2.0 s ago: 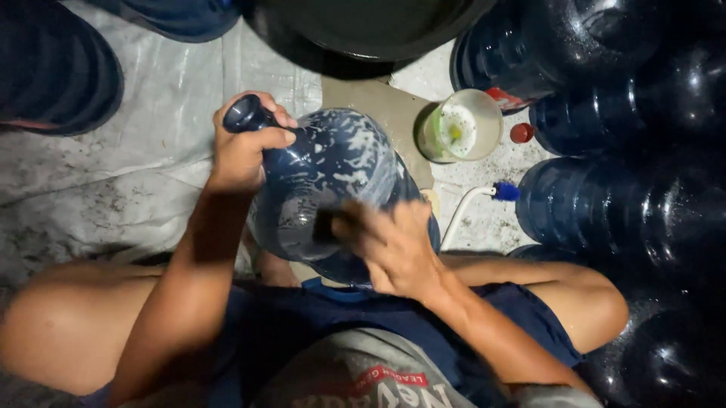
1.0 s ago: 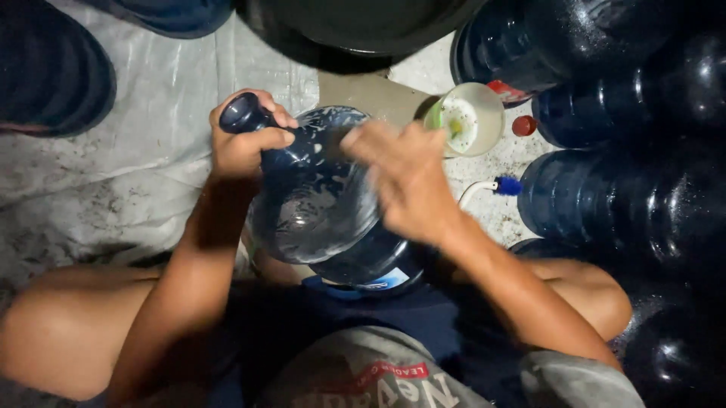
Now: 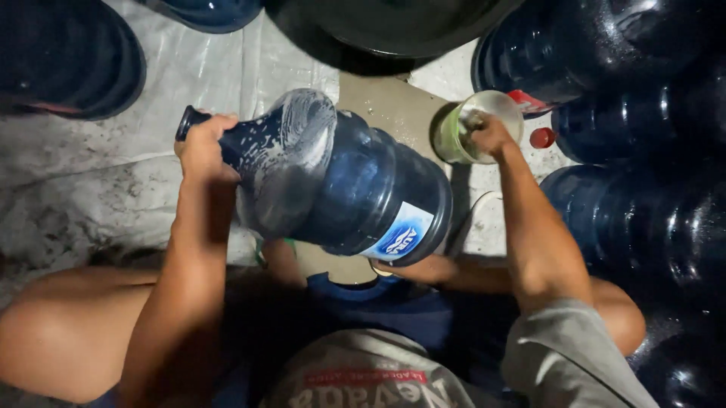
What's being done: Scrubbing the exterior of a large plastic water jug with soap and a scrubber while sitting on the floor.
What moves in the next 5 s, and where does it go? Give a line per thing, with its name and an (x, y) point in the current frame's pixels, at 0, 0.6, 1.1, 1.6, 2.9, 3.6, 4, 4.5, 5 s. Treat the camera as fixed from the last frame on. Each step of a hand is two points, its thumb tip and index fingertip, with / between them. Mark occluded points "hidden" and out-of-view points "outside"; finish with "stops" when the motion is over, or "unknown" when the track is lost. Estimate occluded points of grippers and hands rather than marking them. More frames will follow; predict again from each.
large blue plastic water jug: (329, 181) (343, 145) (344, 166) (342, 168) (348, 165) (346, 163) (350, 161) (347, 152) (349, 148)
dark scrubber pad: (473, 121) (383, 143) (391, 126) (412, 149) (414, 170) (390, 208) (408, 198) (389, 208) (401, 202)
left hand: (247, 108)/(213, 122) (230, 139)/(215, 141) (241, 172)/(229, 169) (237, 162)/(218, 173) (238, 153)/(221, 170) (235, 156)/(216, 164) (256, 163)/(222, 159) (244, 150)/(215, 153) (252, 148)/(224, 157)
right hand: (463, 129)/(464, 117) (373, 180)/(388, 138) (394, 154)/(404, 106) (408, 175)/(418, 138) (399, 199)/(425, 168) (369, 239)/(398, 213) (389, 220)/(415, 195) (369, 233)/(398, 204) (381, 226)/(412, 203)

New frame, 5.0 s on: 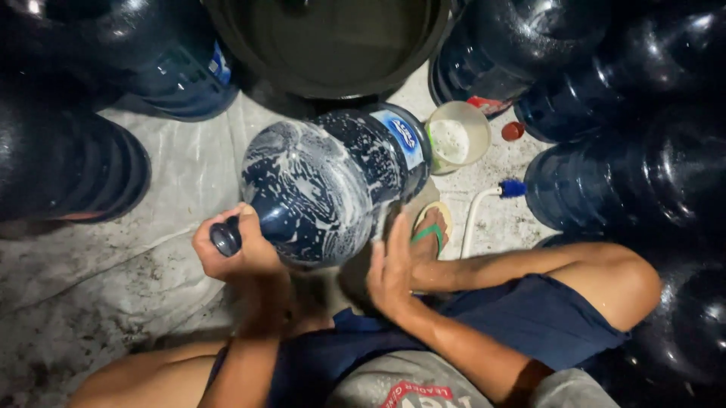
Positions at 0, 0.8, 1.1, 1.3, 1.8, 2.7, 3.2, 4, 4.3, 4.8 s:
large blue plastic water jug: (329, 185) (330, 192) (331, 194) (334, 199) (335, 201) (318, 201) (318, 205) (316, 215) stops
dark scrubber pad: (389, 221) (401, 174) (386, 152) (369, 152) (355, 151) (381, 173) (364, 176) (364, 213) (375, 171) (358, 189)
left hand: (248, 205)/(227, 217) (252, 212)/(226, 221) (250, 214)/(221, 220) (256, 216)/(225, 223) (256, 216)/(219, 211) (236, 220)/(204, 208) (243, 201)/(213, 201) (235, 214)/(206, 205) (229, 211)/(200, 205) (230, 207)/(203, 202)
right hand: (378, 247)/(399, 219) (396, 194)/(410, 165) (389, 174)/(392, 144) (382, 171)/(374, 140) (365, 171)/(358, 140) (376, 203)/(384, 167) (366, 201)/(371, 166) (358, 241)/(366, 198) (375, 192)/(378, 162) (352, 218)/(362, 179)

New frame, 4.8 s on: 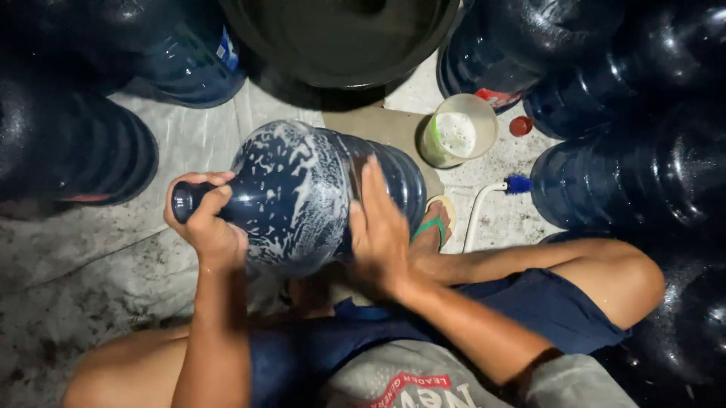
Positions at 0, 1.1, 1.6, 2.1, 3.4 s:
large blue plastic water jug: (318, 196) (298, 213) stops
dark scrubber pad: (361, 176) (342, 170) (340, 226) (341, 195) (297, 265)
left hand: (233, 189)/(206, 183) (218, 173)/(187, 160) (234, 174)/(203, 155) (230, 177)/(198, 159) (219, 152)/(182, 146)
right hand: (354, 204)/(365, 165) (347, 199)/(343, 166) (341, 261)/(342, 221) (333, 217)/(347, 177) (328, 290)/(302, 258)

